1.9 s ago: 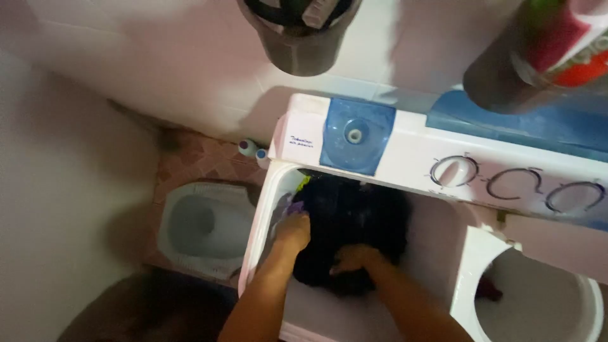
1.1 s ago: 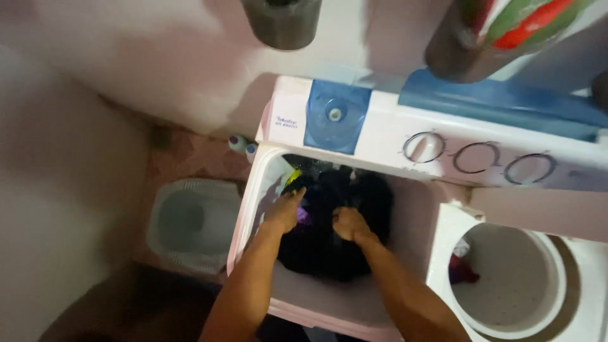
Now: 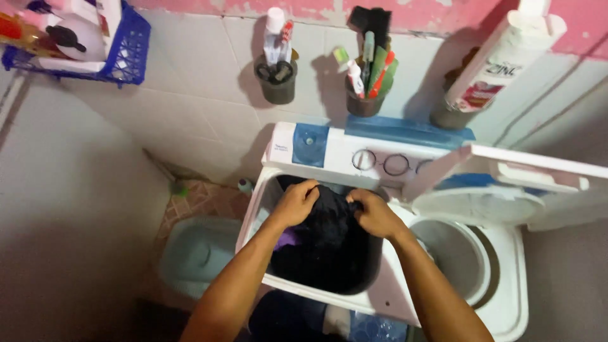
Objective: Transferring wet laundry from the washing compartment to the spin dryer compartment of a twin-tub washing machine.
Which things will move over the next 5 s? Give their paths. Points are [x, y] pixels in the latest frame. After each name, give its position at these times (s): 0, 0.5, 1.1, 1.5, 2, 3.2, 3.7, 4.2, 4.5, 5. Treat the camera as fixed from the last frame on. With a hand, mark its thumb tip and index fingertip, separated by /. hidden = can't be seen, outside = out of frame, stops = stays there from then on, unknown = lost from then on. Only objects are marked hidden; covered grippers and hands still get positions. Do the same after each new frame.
dark navy jacket with orange tag: [328, 220] [323, 235] [326, 195] [324, 158] [319, 220] [330, 200] [306, 219] [321, 211] [328, 212] [329, 200]
left hand: [317, 189]/[319, 195] [331, 192]/[335, 175] [313, 190]/[309, 191] [301, 130]/[300, 124] [303, 193]/[301, 192] [296, 200]/[300, 206] [296, 168]/[294, 191] [303, 199]/[304, 178] [310, 207]/[308, 198] [341, 210]/[322, 173]
right hand: [354, 211]/[345, 200] [324, 202]/[325, 197] [347, 149]/[341, 153] [356, 100]/[341, 105] [340, 211]/[341, 210] [355, 169]/[348, 160] [339, 237]/[341, 187] [337, 181]/[337, 183] [338, 181]/[332, 183] [338, 150]/[324, 161]

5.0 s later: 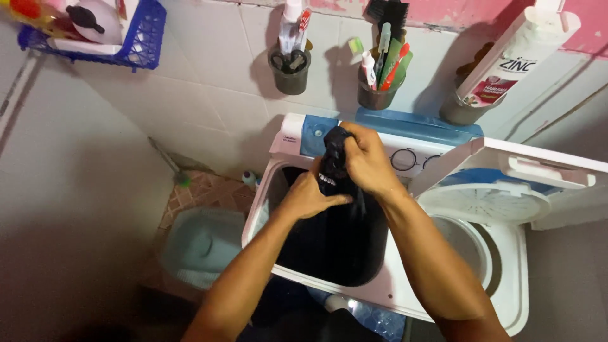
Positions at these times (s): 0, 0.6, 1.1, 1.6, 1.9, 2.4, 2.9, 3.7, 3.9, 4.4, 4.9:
dark navy jacket with orange tag: [337, 190] [346, 162] [322, 182] [330, 204] [324, 211] [322, 189] [314, 203] [317, 200] [315, 197] [317, 180] [329, 149]
left hand: [348, 201]/[331, 164] [365, 152]/[357, 148] [335, 171]/[327, 181] [310, 183]/[303, 194] [328, 189]/[322, 195] [309, 168]/[301, 179] [292, 196]/[284, 207] [321, 196]/[316, 191] [322, 192]/[320, 188] [326, 156]/[316, 139] [327, 84]/[318, 49]
right hand: [349, 141]/[335, 150] [362, 82]/[346, 95] [320, 227]/[340, 207] [366, 200]/[364, 191] [332, 227]/[344, 225] [361, 204]/[357, 203] [354, 194]/[349, 212] [323, 182]/[337, 169] [319, 233]/[328, 200] [337, 190]/[325, 166] [359, 150]/[342, 103]

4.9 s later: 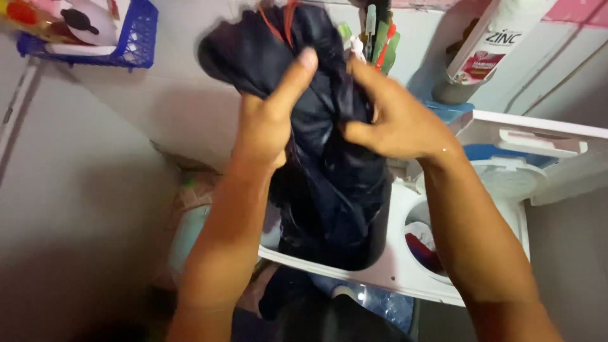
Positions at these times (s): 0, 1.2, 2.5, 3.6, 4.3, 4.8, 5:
dark navy jacket with orange tag: [318, 123] [326, 197] [316, 210] [334, 159] [319, 192] [339, 172] [329, 158]
left hand: [311, 57]/[301, 25] [319, 236]/[299, 236] [305, 184]/[296, 179] [310, 200]/[298, 166] [287, 161]/[282, 160] [295, 206]/[296, 195] [332, 219]/[321, 198]
right hand: [348, 124]/[328, 78] [318, 175]/[321, 162] [344, 220]/[339, 195] [346, 121]/[342, 105] [349, 177]/[355, 183] [357, 139]/[352, 118] [339, 122]/[337, 95]

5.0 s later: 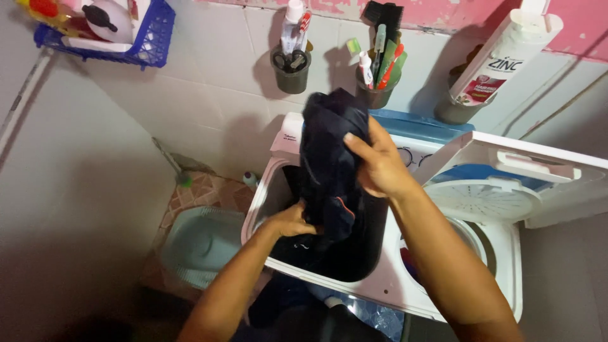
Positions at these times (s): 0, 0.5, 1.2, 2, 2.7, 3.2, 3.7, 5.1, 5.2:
dark navy jacket with orange tag: [333, 171] [322, 146] [318, 180] [339, 170] [326, 198] [320, 196] [320, 172] [303, 157] [305, 156]
left hand: [332, 232]/[321, 210] [336, 228]/[338, 208] [312, 165]/[293, 133] [315, 159]/[310, 133] [322, 155]/[319, 132] [321, 141]/[307, 139] [327, 203]/[323, 176] [313, 154]/[307, 148] [315, 150]/[307, 144]
right hand: [346, 137]/[346, 111] [335, 108]/[337, 83] [357, 201]/[368, 177] [329, 205]/[322, 163] [307, 192]/[301, 162] [303, 196]/[306, 171] [315, 177]/[315, 149] [313, 206]/[317, 179] [317, 202]/[319, 188]

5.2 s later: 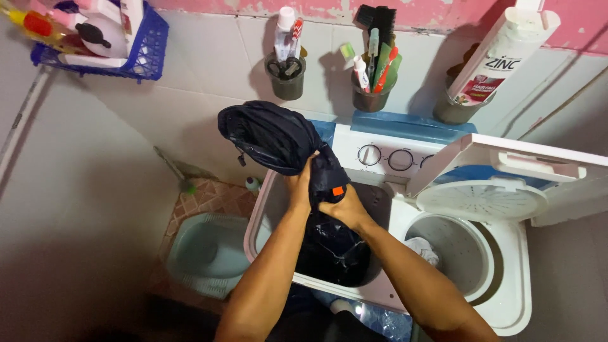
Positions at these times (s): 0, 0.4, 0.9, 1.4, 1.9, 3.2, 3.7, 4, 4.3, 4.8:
dark navy jacket with orange tag: [304, 161] [309, 167] [289, 153] [296, 146] [291, 144] [299, 135] [289, 134] stops
left hand: [314, 155]/[306, 149] [342, 174]/[326, 169] [315, 137]/[298, 137] [329, 146]/[317, 142] [321, 136]/[312, 135] [334, 137]/[329, 135] [313, 128]/[309, 127] [313, 127]/[312, 125] [313, 126]/[309, 122] [310, 124]/[308, 120]
right hand: [318, 207]/[320, 193] [327, 201]/[331, 190] [320, 217]/[328, 147] [317, 211]/[316, 168] [331, 212]/[342, 155] [319, 206]/[342, 155] [306, 224]/[341, 171] [307, 217]/[339, 169] [313, 213]/[343, 172] [348, 222]/[370, 190]

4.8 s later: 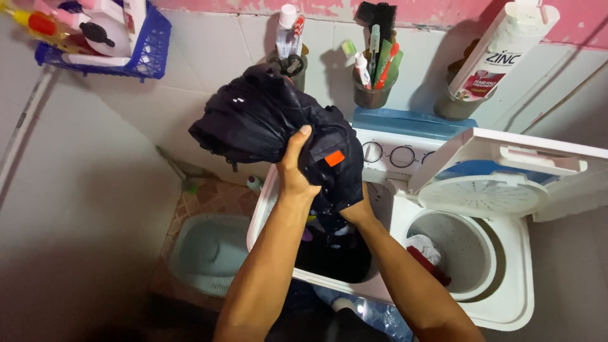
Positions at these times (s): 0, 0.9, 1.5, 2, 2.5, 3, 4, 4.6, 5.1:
dark navy jacket with orange tag: [290, 131] [292, 131] [295, 129] [298, 131] [298, 129] [296, 131] [296, 182] [304, 191] [308, 188]
left hand: [309, 124]/[307, 120] [311, 120]/[311, 120] [315, 124]/[312, 121] [310, 124]/[314, 115] [318, 122]/[320, 117] [291, 121]/[309, 119] [311, 192]/[301, 176] [312, 182]/[301, 178] [310, 194]/[305, 182]
right hand: [348, 222]/[370, 189] [354, 224]/[372, 199] [358, 223]/[372, 203] [360, 222]/[370, 208] [362, 221]/[370, 210] [364, 219]/[368, 211] [338, 181]/[338, 181] [344, 209]/[333, 164] [332, 201]/[343, 184]

